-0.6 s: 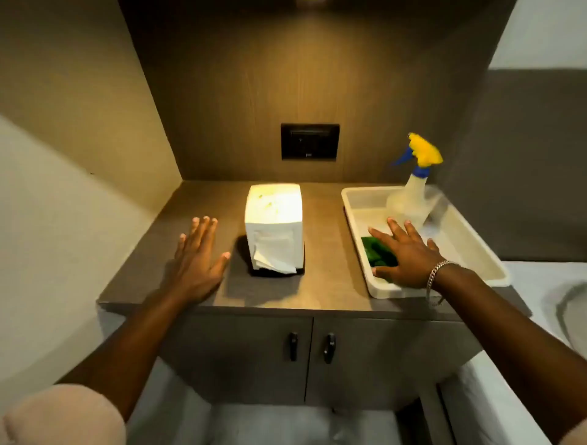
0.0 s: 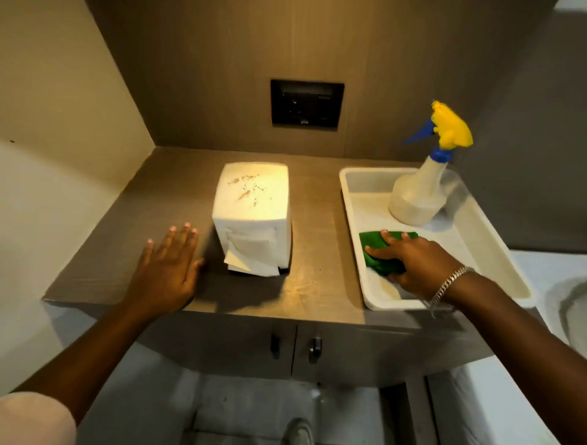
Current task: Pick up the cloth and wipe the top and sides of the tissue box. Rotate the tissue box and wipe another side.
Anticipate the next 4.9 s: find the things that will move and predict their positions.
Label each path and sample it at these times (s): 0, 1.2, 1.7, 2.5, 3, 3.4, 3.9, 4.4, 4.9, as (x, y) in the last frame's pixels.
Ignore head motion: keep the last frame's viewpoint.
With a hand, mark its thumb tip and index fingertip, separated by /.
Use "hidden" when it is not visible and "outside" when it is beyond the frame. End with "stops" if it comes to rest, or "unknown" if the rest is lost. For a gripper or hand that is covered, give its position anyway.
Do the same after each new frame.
white tissue box: (253, 216) (254, 215) (251, 216) (256, 216) (267, 227) (277, 239) (261, 233) stops
green cloth: (385, 251) (261, 194) (229, 175) (274, 193) (342, 281) (322, 250) (292, 243) (269, 260) (255, 269)
left hand: (198, 261)/(193, 230) (225, 228)/(241, 155) (226, 226)/(236, 146) (224, 229)/(242, 165) (251, 240)/(297, 176) (295, 225)/(304, 173) (275, 192)/(288, 167) (272, 196)/(291, 167) (274, 198)/(290, 168)
right hand: (384, 278)/(364, 245) (279, 229)/(237, 198) (244, 204)/(213, 169) (273, 244)/(260, 187) (335, 288)/(341, 251) (307, 257)/(325, 227) (287, 264)/(296, 227) (271, 295)/(270, 246) (248, 292)/(257, 252)

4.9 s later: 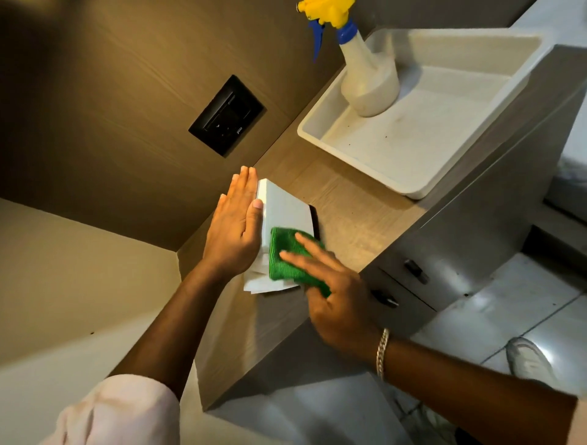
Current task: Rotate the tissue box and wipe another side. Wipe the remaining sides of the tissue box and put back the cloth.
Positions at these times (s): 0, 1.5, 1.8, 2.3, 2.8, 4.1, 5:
white tissue box: (282, 229) (268, 244) (265, 242) (270, 242) (263, 251) (258, 242) (265, 230)
green cloth: (296, 259) (347, 240) (335, 242) (282, 281) (278, 257) (393, 134) (388, 132)
left hand: (259, 200)/(250, 169) (268, 184)/(239, 231) (255, 201)/(219, 228) (251, 225)/(257, 180) (248, 224)/(256, 181) (239, 296)/(222, 283) (221, 268)/(223, 238)
right hand: (310, 279)/(285, 247) (347, 253)/(324, 222) (337, 252)/(315, 222) (291, 300)/(270, 268) (278, 285)/(263, 251) (394, 171)/(365, 150) (282, 183)/(267, 214)

